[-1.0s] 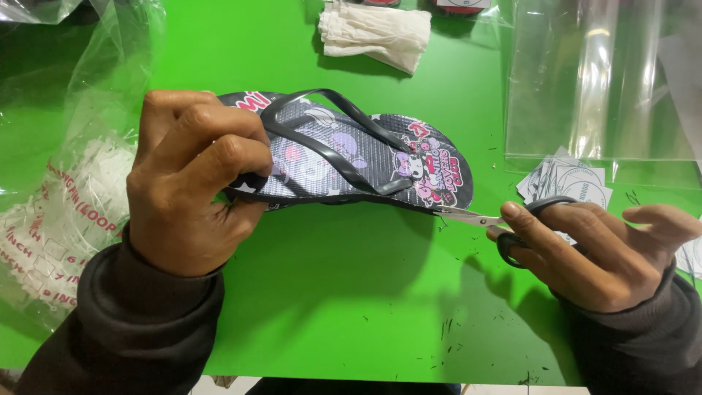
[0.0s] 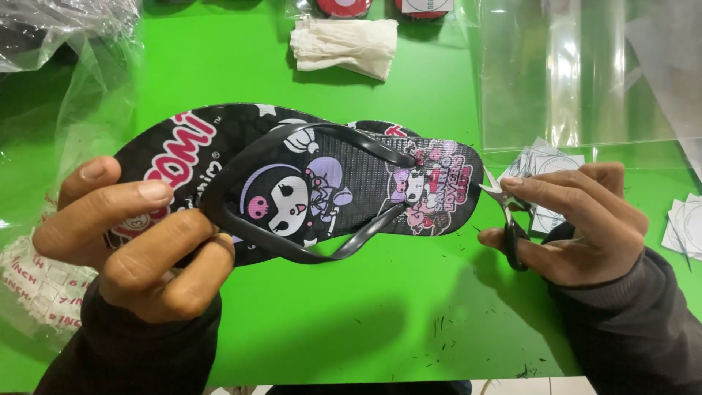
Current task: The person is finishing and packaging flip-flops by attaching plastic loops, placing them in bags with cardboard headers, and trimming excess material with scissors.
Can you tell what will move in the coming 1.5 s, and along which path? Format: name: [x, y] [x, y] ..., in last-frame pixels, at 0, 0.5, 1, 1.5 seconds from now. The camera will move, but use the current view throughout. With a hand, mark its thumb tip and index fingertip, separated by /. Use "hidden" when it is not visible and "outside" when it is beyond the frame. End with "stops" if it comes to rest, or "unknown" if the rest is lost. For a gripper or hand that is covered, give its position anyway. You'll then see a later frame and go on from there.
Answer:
pair of black cartoon-print flip-flops: [294, 184] [295, 194] [295, 200] [313, 205]
left hand: [203, 221]/[227, 248] [212, 231]/[230, 258] [219, 251]/[236, 265] [196, 261]/[238, 270]

